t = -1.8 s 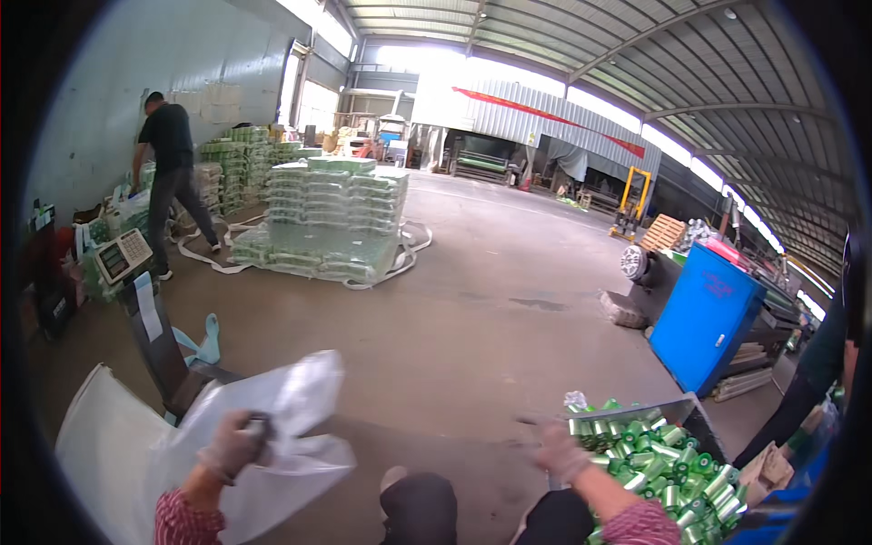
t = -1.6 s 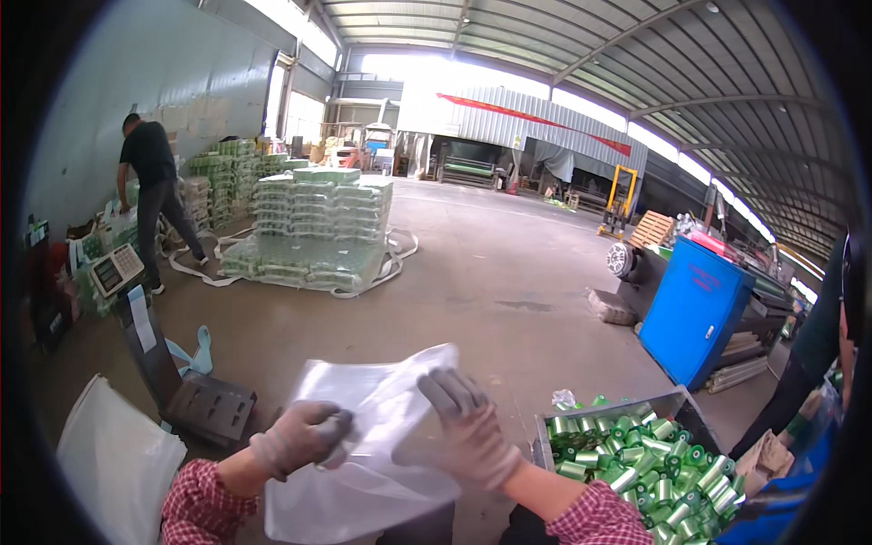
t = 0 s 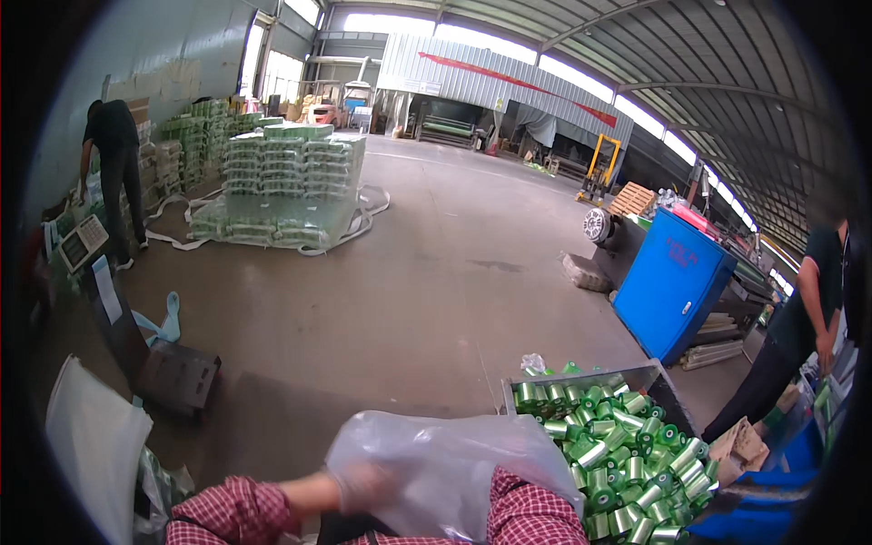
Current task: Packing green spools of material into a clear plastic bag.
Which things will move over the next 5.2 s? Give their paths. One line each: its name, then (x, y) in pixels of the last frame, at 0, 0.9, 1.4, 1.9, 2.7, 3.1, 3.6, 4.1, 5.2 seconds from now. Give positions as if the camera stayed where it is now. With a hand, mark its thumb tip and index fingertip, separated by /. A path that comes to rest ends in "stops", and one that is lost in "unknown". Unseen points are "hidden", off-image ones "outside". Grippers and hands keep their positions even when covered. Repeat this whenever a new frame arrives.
clear plastic bag: (447, 470) (416, 522) (417, 515) (445, 478) (446, 488) (407, 481) (407, 481) (407, 481) (424, 438)
green spool: hidden hidden (538, 446) (534, 446) (427, 469) (367, 474) stops
green spool: hidden hidden hidden hidden hidden hidden (547, 386) (415, 483) (451, 418)
left hand: (384, 486)/(389, 472) (365, 429)/(357, 421) (413, 473)/(411, 464) (428, 503)/(443, 476) (354, 438)/(358, 428) (332, 410)/(329, 388) (551, 386)/(533, 378) (427, 485)/(414, 445) (447, 439)/(447, 395)
right hand: (412, 460)/(414, 460) (454, 488)/(455, 489) (396, 506)/(397, 507) (530, 450)/(538, 431) (351, 491)/(360, 496) (422, 421)/(425, 427) (542, 415)/(547, 404) (577, 412)/(570, 408) (502, 452)/(518, 423)

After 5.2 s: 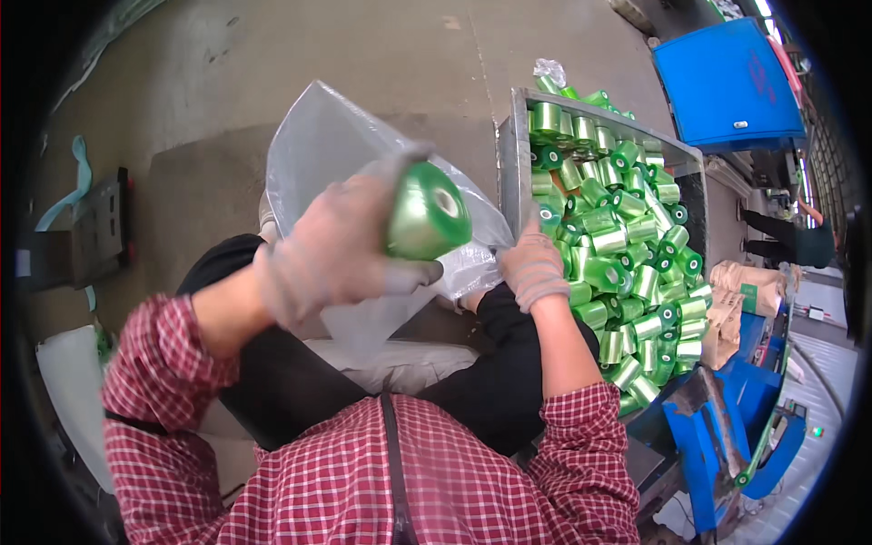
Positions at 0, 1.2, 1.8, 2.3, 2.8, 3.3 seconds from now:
clear plastic bag: (375, 218) (443, 238) (414, 227) (408, 247) (368, 263) (387, 252)
green spool: (426, 211) (352, 250) stops
green spool: hidden (424, 317) (396, 321) (349, 327) hidden hidden
green spool: (575, 294) (575, 294) (575, 294) (575, 294) (575, 294) (538, 258)
left hand: (418, 260)/(420, 148) (431, 249)/(432, 237) (397, 336)/(390, 314) (348, 373)/(357, 289) (418, 280)/(404, 265) (481, 281)/(482, 272)
right hand: (505, 238)/(537, 191) (501, 212)/(515, 177) (494, 214)/(505, 180) (508, 258)/(512, 224) (516, 280)/(511, 235) (533, 247)/(555, 240)

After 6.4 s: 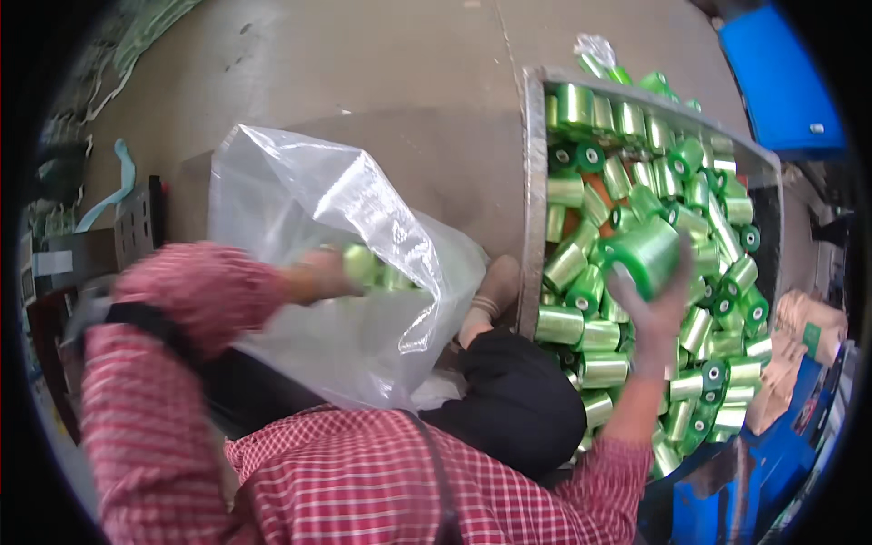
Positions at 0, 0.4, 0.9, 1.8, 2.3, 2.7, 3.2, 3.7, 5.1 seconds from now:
clear plastic bag: (341, 266) (377, 243) (381, 248) (294, 298) (303, 275) (303, 275) (303, 275) (317, 278) (368, 266)
green spool: (643, 258) (322, 328) (368, 272) hidden hidden hidden hidden hidden hidden
green spool: hidden hidden hidden (289, 274) (251, 291) hidden hidden hidden hidden
green spool: hidden hidden hidden hidden (646, 205) (602, 269) (401, 270) hidden hidden
green spool: hidden hidden hidden hidden hidden hidden (659, 303) (332, 274) (333, 269)
left hand: (359, 306)/(346, 267) (420, 373)/(425, 339) (386, 398)/(394, 370) (209, 277)/(211, 261) (166, 282)/(153, 248) (645, 289)/(619, 197) (416, 270)/(380, 251) (446, 399)/(455, 366) (405, 264)/(373, 240)
right hand: (613, 272)/(676, 230) (343, 372)/(340, 265) (498, 140)/(508, 125) (311, 265)/(361, 256) (593, 260)/(613, 238) (614, 247)/(612, 215) (606, 344)/(703, 261) (351, 264)/(351, 238) (721, 405)/(704, 309)

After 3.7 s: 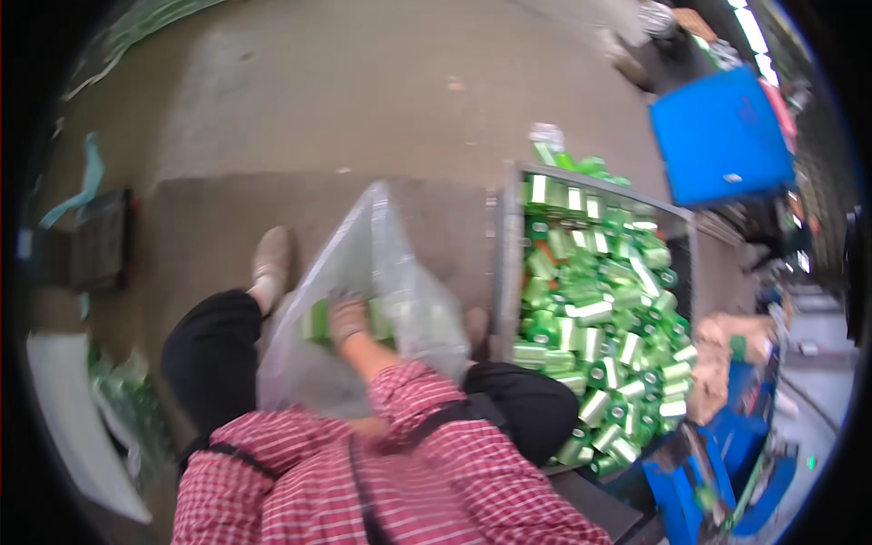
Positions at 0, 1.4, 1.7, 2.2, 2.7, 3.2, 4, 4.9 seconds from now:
clear plastic bag: (365, 313) (357, 313) (389, 314) (366, 327) (366, 316) (376, 338) (377, 337) (384, 347)
green spool: hidden (632, 349) (363, 319) (347, 313) (347, 313) hidden hidden hidden
green spool: (544, 260) (544, 260) (543, 258) (542, 256) (580, 269) (302, 325) hidden hidden
left hand: (444, 421)/(443, 394) (393, 312)/(360, 291) (420, 424)/(429, 400) (415, 428)/(420, 400) (415, 391)/(432, 371) (247, 322)/(247, 275) (258, 316)/(259, 280) (246, 383)/(266, 296)
right hand: (340, 311)/(339, 288) (658, 360)/(632, 317) (341, 319)/(382, 305) (536, 268)/(559, 248) (571, 283)/(576, 269) (318, 333)/(302, 293) (412, 325)/(412, 294) (506, 380)/(507, 317)

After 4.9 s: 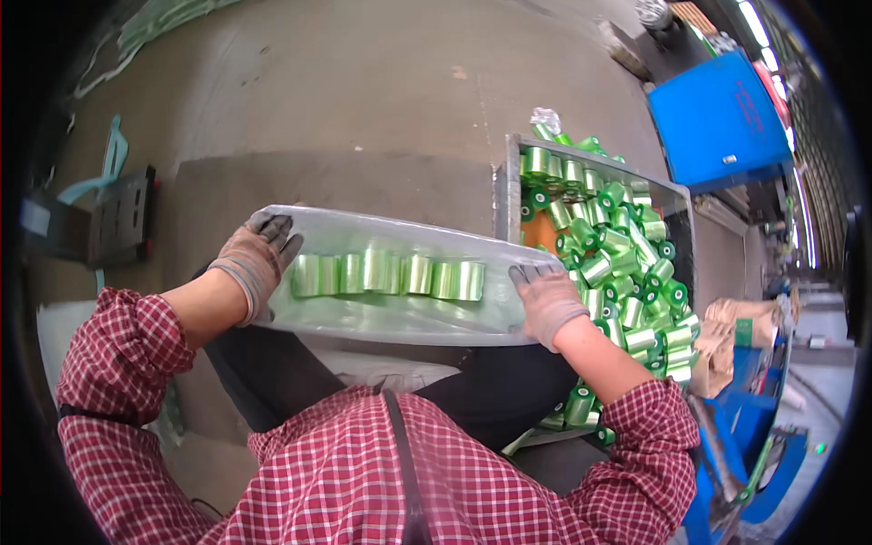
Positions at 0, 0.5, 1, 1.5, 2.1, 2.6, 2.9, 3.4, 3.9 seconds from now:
clear plastic bag: (402, 279) (355, 299) (462, 269) (462, 269) (392, 317) (407, 284) (478, 288) (478, 288) (422, 296)
green spool: hidden hidden (536, 302) (566, 246) hidden hidden hidden hidden hidden
green spool: hidden hidden (568, 299) (522, 294) (513, 313) hidden hidden hidden hidden
green spool: hidden hidden hidden hidden hidden hidden (589, 307) (450, 305) hidden
green spool: hidden hidden hidden hidden hidden hidden hidden (579, 297) (362, 283)
left hand: (269, 316)/(296, 236) (377, 294)/(390, 253) (502, 280)/(516, 248) (557, 312)/(576, 234) (416, 338)/(396, 310) (437, 352)/(457, 332) (583, 248)/(585, 206) (461, 327)/(455, 285) (412, 372)/(424, 352)
right hand: (513, 326)/(513, 266) (517, 283)/(557, 257) (525, 291)/(554, 285) (513, 299)/(517, 271) (509, 295)/(491, 276) (491, 233)/(494, 229) (581, 297)/(599, 286) (574, 280)/(594, 275) (333, 277)/(367, 275)

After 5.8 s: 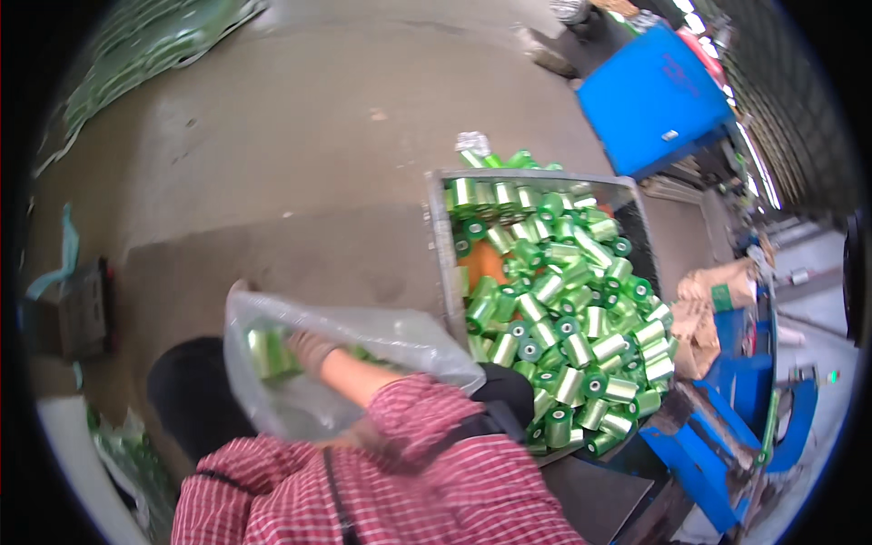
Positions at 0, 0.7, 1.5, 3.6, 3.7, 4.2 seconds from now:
clear plastic bag: (341, 368) (311, 382) stops
green spool: (272, 352) hidden hidden (221, 374) (221, 374) hidden
green spool: hidden (484, 261) (317, 270) hidden hidden hidden
left hand: (401, 437)/(413, 423) (490, 240)/(469, 237) (295, 258)/(319, 228) (131, 367)/(117, 334) (130, 352)/(119, 324) (124, 337)/(119, 307)
right hand: (311, 350)/(301, 331) (472, 278)/(467, 260) (465, 287)/(457, 266) (459, 222)/(464, 224) (488, 250)/(495, 257) (462, 254)/(455, 235)

